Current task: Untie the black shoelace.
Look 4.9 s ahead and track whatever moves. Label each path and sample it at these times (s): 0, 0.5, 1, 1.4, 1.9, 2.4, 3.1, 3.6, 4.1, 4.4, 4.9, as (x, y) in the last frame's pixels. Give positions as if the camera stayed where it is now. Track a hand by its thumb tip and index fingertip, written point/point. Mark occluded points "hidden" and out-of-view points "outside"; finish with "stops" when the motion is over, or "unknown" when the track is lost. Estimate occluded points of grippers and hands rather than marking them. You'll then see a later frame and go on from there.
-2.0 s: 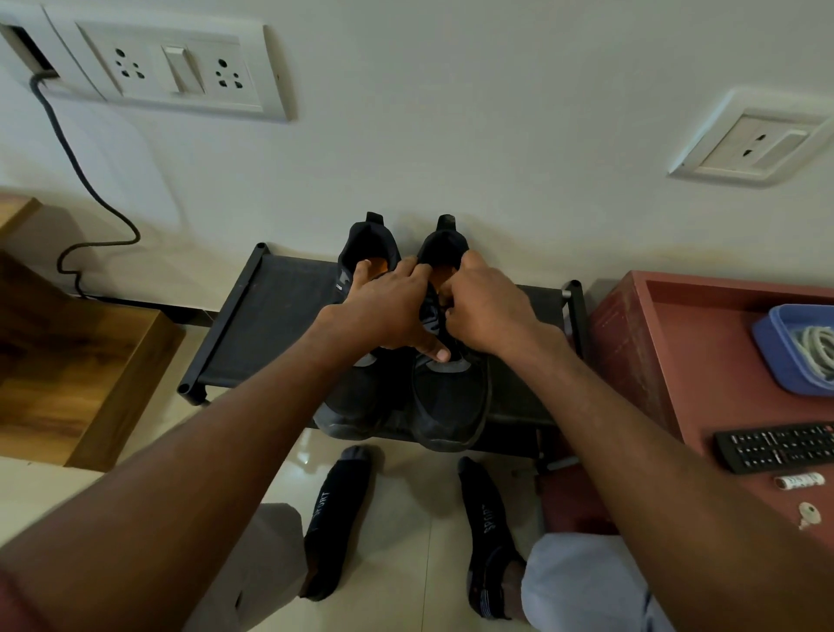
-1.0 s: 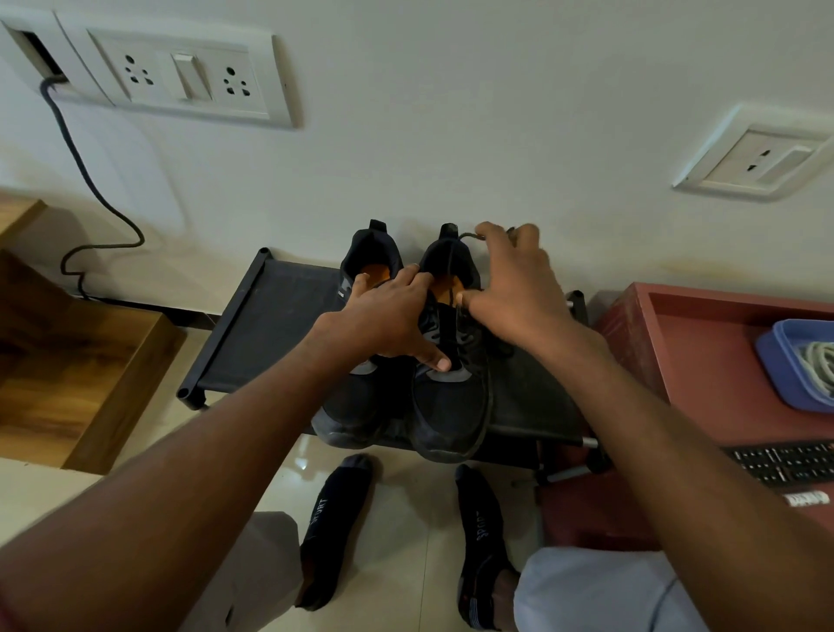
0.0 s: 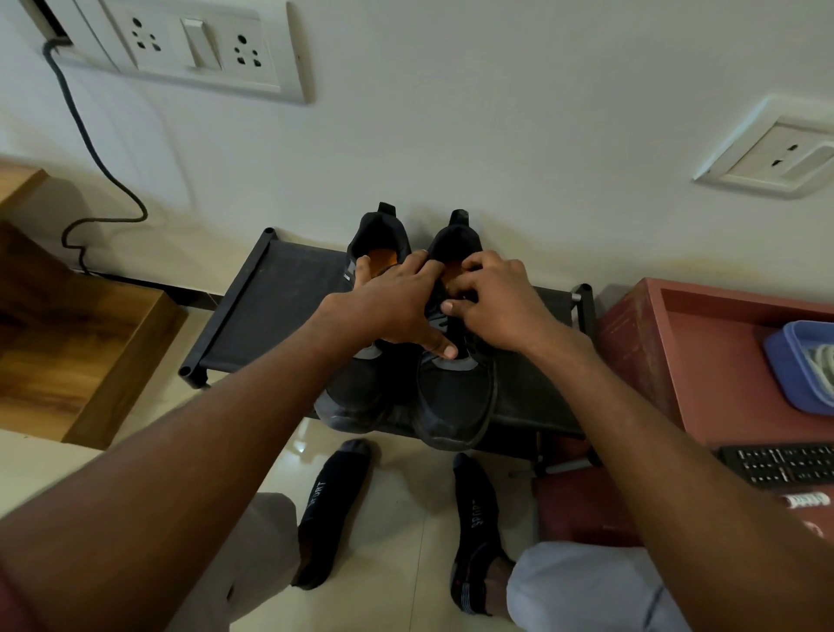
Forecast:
black shoelace: (451, 302) (479, 288) (469, 325) (455, 319) (464, 316) (466, 310) (452, 301) (457, 308) (439, 230) (450, 317) (447, 288)
left hand: (458, 350)/(441, 260) (455, 352)/(445, 284) (468, 325)/(457, 317) (458, 311)/(448, 308) (470, 296)/(455, 302) (465, 303)/(446, 299) (450, 301)/(428, 291) (455, 302)/(430, 289) (431, 164)/(415, 200) (452, 319)/(423, 311) (429, 220)/(420, 241)
right hand: (442, 307)/(446, 294) (489, 247)/(485, 252) (490, 346)/(481, 259) (450, 368)/(462, 285) (454, 369)/(464, 283) (454, 369)/(466, 286) (457, 369)/(466, 276) (456, 369)/(465, 277) (458, 369)/(467, 276) (456, 368)/(463, 278) (452, 372)/(470, 288)

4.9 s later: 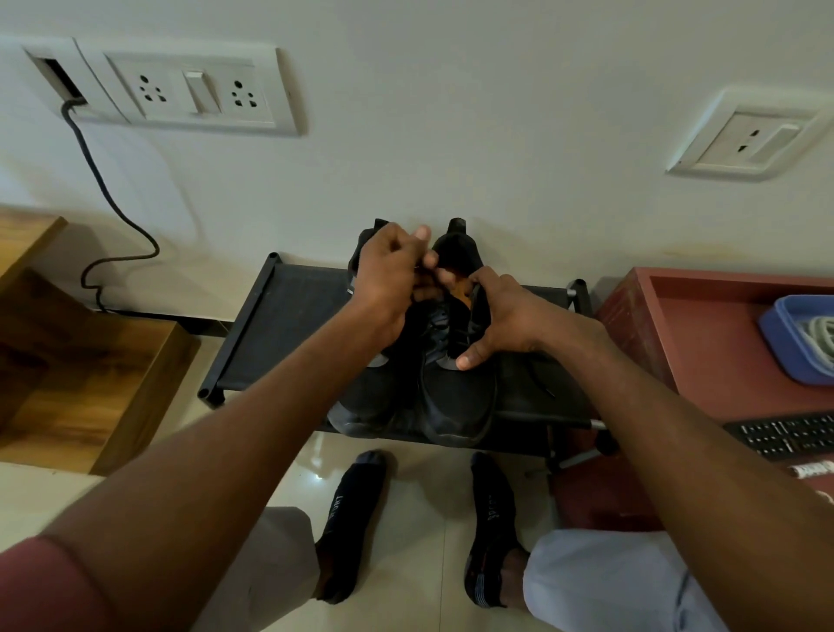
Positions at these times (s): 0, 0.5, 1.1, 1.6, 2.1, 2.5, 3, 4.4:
black shoelace: (443, 292) (456, 313) (492, 298) (501, 303) (495, 273) (451, 328) (494, 263) (455, 301)
left hand: (420, 231)/(413, 251) (408, 305)/(399, 268) (448, 372)/(439, 267) (449, 372)/(441, 264) (449, 372)/(440, 261) (448, 372)/(439, 262) (450, 372)/(440, 260) (451, 370)/(448, 265)
right hand: (456, 372)/(467, 292) (450, 322)/(458, 298) (488, 301)/(482, 299) (490, 286)/(483, 271) (502, 235)/(496, 237) (447, 334)/(442, 320) (500, 231)/(498, 225) (452, 301)/(451, 304)

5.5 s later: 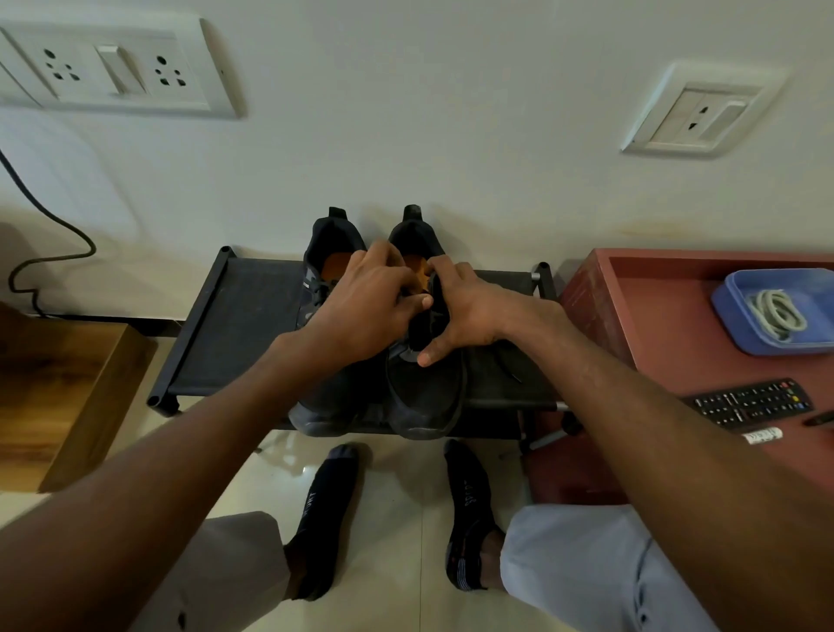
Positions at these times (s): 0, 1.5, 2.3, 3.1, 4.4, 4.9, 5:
black shoelace: (425, 313) (420, 279) (409, 301) (411, 324) (414, 322) (446, 327) (441, 320)
left hand: (428, 296)/(417, 296) (408, 228)/(398, 250) (400, 295)/(403, 294) (413, 325)/(393, 309) (383, 328)/(368, 260) (408, 374)/(407, 264) (409, 374)/(407, 262)
right hand: (425, 366)/(426, 274) (423, 368)/(425, 273) (420, 369)/(420, 275) (415, 371)/(417, 277) (407, 327)/(411, 309) (437, 316)/(435, 317) (432, 308)/(424, 310)

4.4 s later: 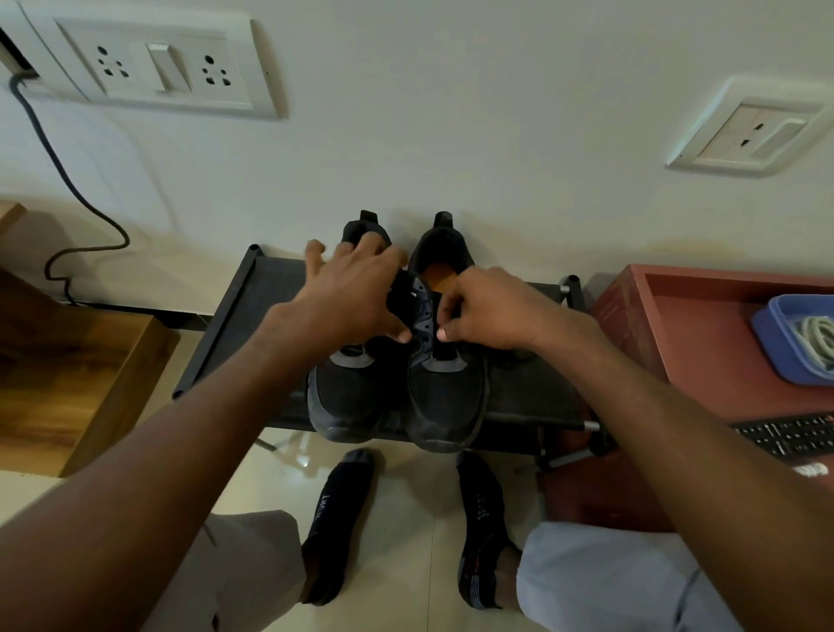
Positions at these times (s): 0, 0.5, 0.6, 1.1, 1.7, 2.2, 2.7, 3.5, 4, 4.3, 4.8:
black shoelace: (443, 331) (475, 338) (471, 331) (469, 318) (456, 320) (486, 320) (442, 337) (471, 303) (493, 318) (442, 338) (459, 320)
left hand: (411, 335)/(399, 266) (434, 383)/(437, 271) (435, 384)/(438, 269) (435, 382)/(431, 261) stops
right hand: (436, 336)/(439, 318) (467, 327)/(464, 328) (463, 318)/(455, 319) (467, 290)/(462, 296) (442, 305)/(442, 304) (483, 262)/(481, 269) (435, 322)/(442, 313) (453, 311)/(449, 287) (518, 235)/(516, 228) (432, 330)/(435, 320) (444, 311)/(443, 274)

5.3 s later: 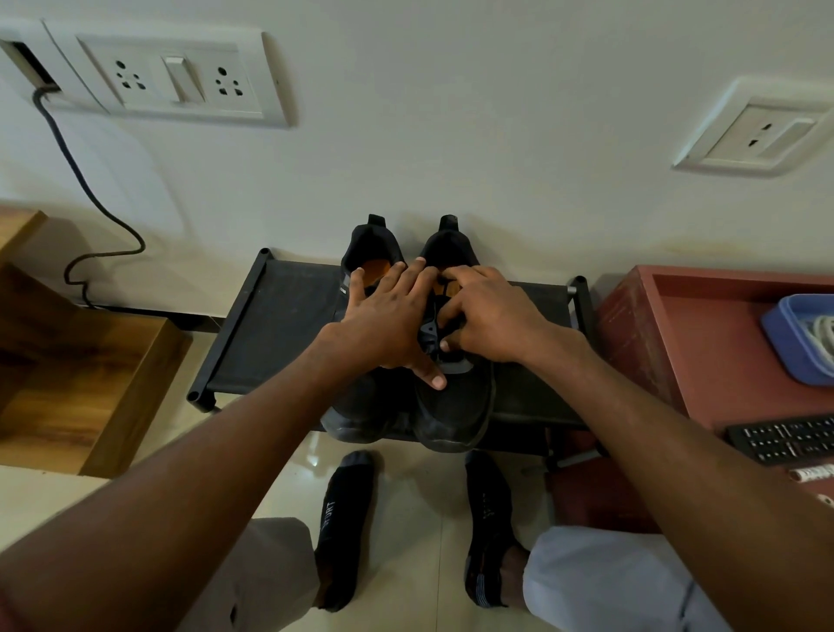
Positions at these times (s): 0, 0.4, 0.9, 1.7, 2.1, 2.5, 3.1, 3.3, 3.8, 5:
black shoelace: (447, 339) (446, 326) (453, 313) (462, 339) (453, 336) (458, 351) (462, 330) (452, 345) (450, 318) (459, 303)
left hand: (443, 383)/(432, 263) (445, 384)/(430, 275) (444, 387)/(445, 305) (455, 344)/(451, 337) (446, 335)/(447, 329) (463, 354)/(452, 332) (460, 322)/(441, 334) (453, 347)/(450, 337) (450, 328)/(442, 318) (437, 260)/(428, 264)
right hand: (437, 345)/(436, 332) (444, 313)/(449, 313) (465, 295)/(461, 298) (467, 381)/(467, 294) (449, 404)/(446, 288) stops

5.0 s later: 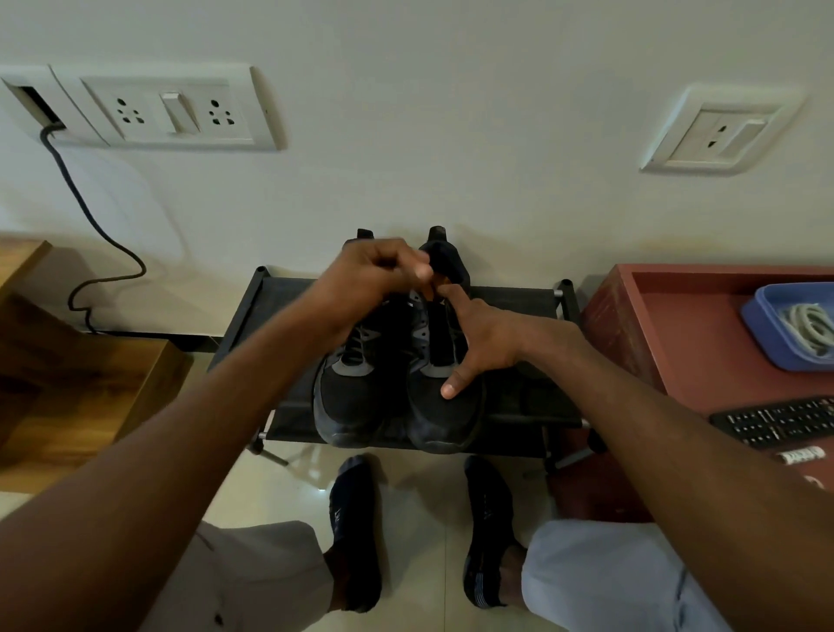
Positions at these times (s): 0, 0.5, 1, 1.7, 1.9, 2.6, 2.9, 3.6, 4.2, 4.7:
black shoelace: (443, 306) (449, 351) (430, 326) (430, 346) (448, 351) (518, 262) (455, 358) (507, 320) (507, 269) (463, 354)
left hand: (421, 267)/(411, 271) (451, 354)/(441, 351) (426, 297)/(419, 304) (426, 318)/(409, 324) (422, 355)/(393, 333) (445, 398)/(423, 273) stops
right hand: (445, 401)/(429, 294) (443, 401)/(425, 299) (445, 397)/(429, 298) (458, 376)/(445, 278) (470, 378)/(477, 322) (543, 200)/(534, 218) (448, 376)/(467, 352) (475, 279)/(489, 267) (525, 215)/(518, 223) (463, 354)/(474, 348)

